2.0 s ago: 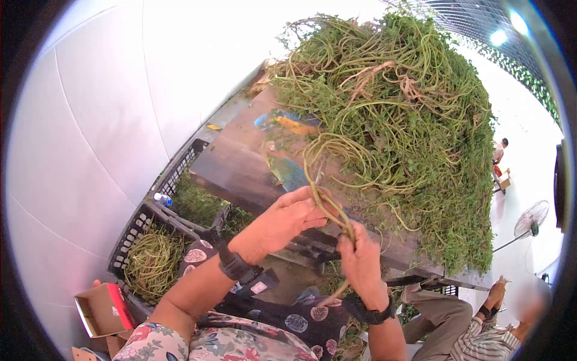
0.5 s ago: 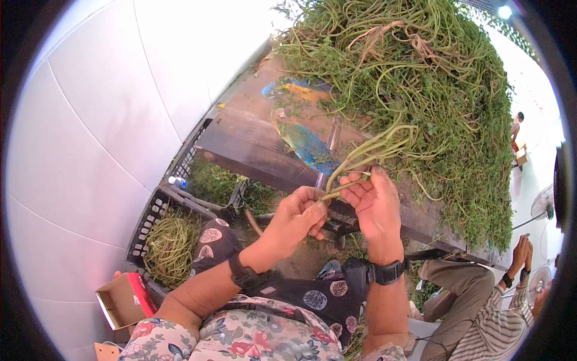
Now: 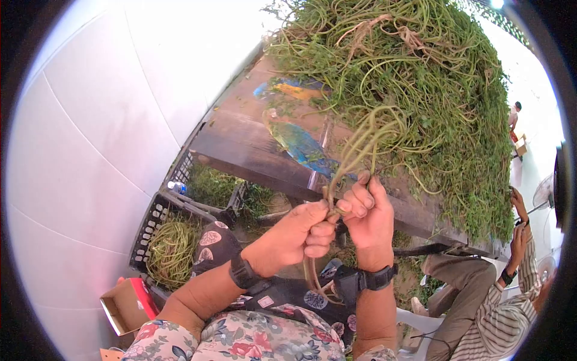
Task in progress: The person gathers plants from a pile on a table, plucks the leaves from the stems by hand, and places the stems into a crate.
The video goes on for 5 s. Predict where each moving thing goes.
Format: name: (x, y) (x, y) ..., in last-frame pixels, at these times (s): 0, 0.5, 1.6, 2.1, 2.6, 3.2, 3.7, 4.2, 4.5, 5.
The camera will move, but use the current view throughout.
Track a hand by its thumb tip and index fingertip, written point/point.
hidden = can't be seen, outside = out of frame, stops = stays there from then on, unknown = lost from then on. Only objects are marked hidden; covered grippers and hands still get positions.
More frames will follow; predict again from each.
bunch of leafy green stems: (356, 155) (384, 171) (405, 191) (412, 191) (413, 184) (424, 183) (427, 182) (421, 187) (437, 176) (496, 159)
left hand: (324, 199)/(331, 218) (341, 212)/(342, 227) (345, 226)/(343, 219) (348, 234)/(337, 230) (358, 249)/(360, 237) (349, 257)/(360, 231) (345, 242)/(342, 234) (366, 264)/(362, 250) (336, 308)/(346, 298) (297, 200)/(302, 207)
right hand: (376, 176)/(367, 179) (376, 168)/(365, 168) (394, 195)/(382, 188) (383, 202)/(376, 196) (406, 190)/(394, 191) (430, 188)/(424, 186) (429, 188)/(420, 183) (419, 187)/(409, 186) (443, 182)/(434, 179) (498, 158)/(488, 142)

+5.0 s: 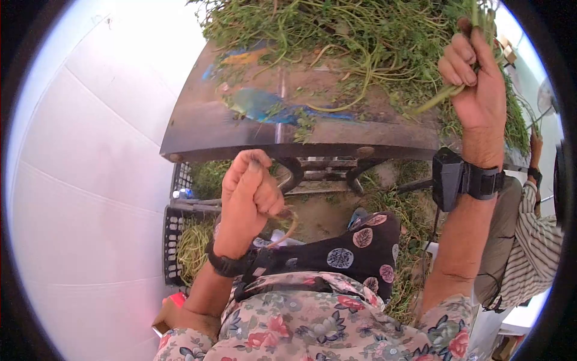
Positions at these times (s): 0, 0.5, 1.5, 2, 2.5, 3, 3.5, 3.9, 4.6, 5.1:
bunch of leafy green stems: (473, 36) (530, 154) (360, 155) (343, 141) (343, 160) (310, 180) (271, 207) (282, 198) (285, 193) (289, 200)
left hand: (254, 159)/(264, 165) (254, 152)/(265, 167) (393, 205)/(385, 185) (362, 180)/(367, 180) (345, 192)/(351, 187) (314, 229)/(330, 208) (277, 238)/(288, 229) (300, 246)/(300, 233) (292, 243)/(292, 228) (268, 219)/(274, 215)

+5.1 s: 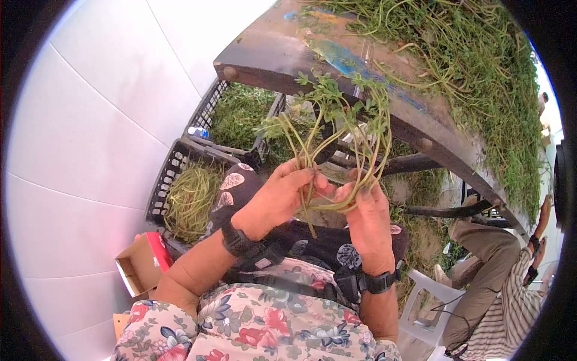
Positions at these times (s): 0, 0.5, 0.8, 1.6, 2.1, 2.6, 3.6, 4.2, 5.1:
bunch of leafy green stems: (347, 158) (399, 176) (414, 190) (358, 171) (350, 171) (357, 167) (395, 182) (334, 157) (383, 175)
left hand: (313, 172)/(321, 170) (252, 130)/(262, 133) (279, 155)/(291, 162) (337, 178)/(352, 175) (326, 168)/(336, 170) (330, 162)/(341, 166) (346, 161)/(357, 167) (337, 174)/(345, 180) (357, 195)/(360, 198)
right hand: (359, 186)/(351, 181) (403, 193)/(391, 196) (406, 194)/(399, 203) (325, 201)/(321, 198) (327, 209)/(325, 200) (348, 199)/(338, 196) (377, 204)/(372, 200) (457, 260)/(454, 256) (378, 191)/(366, 190)

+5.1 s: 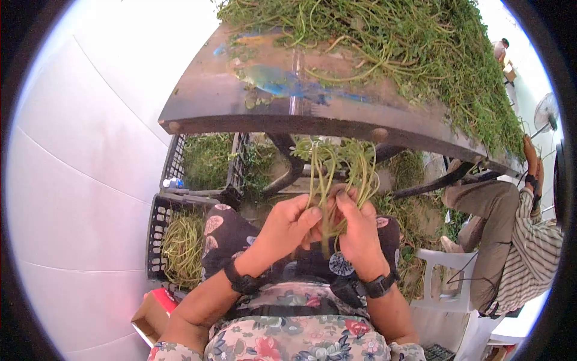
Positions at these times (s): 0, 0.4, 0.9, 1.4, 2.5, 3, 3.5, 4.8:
bunch of leafy green stems: (343, 180) (341, 190) (351, 183) (323, 186) (281, 173) (290, 180) (268, 167) (291, 172)
left hand: (320, 209)/(327, 209) (325, 216)/(321, 228) (326, 215)/(331, 221) (318, 204)/(330, 192) (289, 202)/(291, 211) (295, 216)/(304, 199) (280, 207)/(288, 195) (304, 198)/(306, 185)
right hand: (342, 197)/(331, 200) (329, 212)/(323, 213) (354, 196)/(347, 196) (314, 219)/(314, 222) (356, 222)/(356, 211) unknown

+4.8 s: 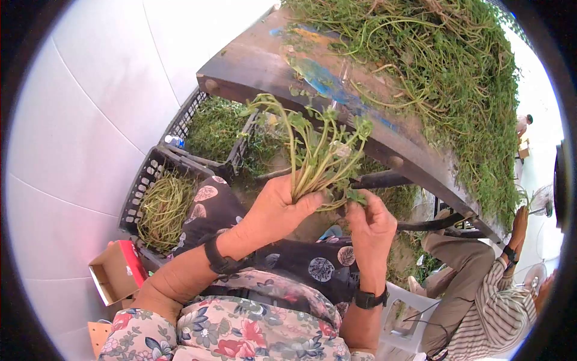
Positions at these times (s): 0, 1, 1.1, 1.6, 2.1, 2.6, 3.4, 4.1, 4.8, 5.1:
bunch of leafy green stems: (314, 167) (305, 168) (303, 168) (301, 169) (307, 171) (330, 184) (308, 173) (305, 167) (307, 171) (329, 189)
left hand: (323, 194)/(326, 183) (318, 193)/(318, 198) (317, 192)/(317, 197) (310, 194)/(312, 198) (315, 196)/(318, 200) (338, 218)/(334, 218) (314, 202)/(312, 208) (313, 192)/(311, 194) (311, 199)/(318, 200) (325, 216)/(333, 213)
right hand: (353, 207)/(357, 194) (384, 215)/(376, 215) (379, 216)/(372, 217) (367, 220)/(361, 214) (351, 224)/(347, 217) (371, 214)/(365, 209) (350, 220)/(349, 210) (369, 235)/(362, 227) (343, 241)/(341, 234) (352, 225)/(344, 223)

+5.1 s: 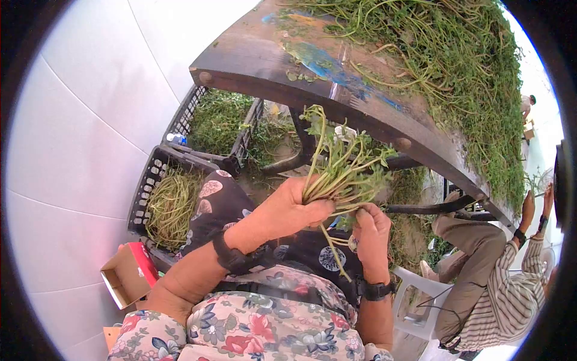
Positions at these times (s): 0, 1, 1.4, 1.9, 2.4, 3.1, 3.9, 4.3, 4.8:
bunch of leafy green stems: (335, 176) (333, 190) (324, 184) (331, 193) (335, 188) (333, 184) (324, 190) (320, 183) (324, 186)
left hand: (333, 205)/(341, 201) (328, 219)/(319, 224) (325, 206)/(322, 210) (333, 226)/(334, 214) (339, 232)/(342, 196) (328, 211)/(326, 212) (326, 210)/(325, 217) (320, 200)/(324, 206) (326, 203)/(329, 211)
right hand: (362, 212)/(354, 210) (342, 219)/(342, 207) (345, 225)/(345, 215) (356, 223)/(353, 211) (355, 208)/(352, 195) (355, 209)/(352, 199) (384, 209)/(374, 209) (365, 228)/(358, 219) (342, 235)/(343, 212)

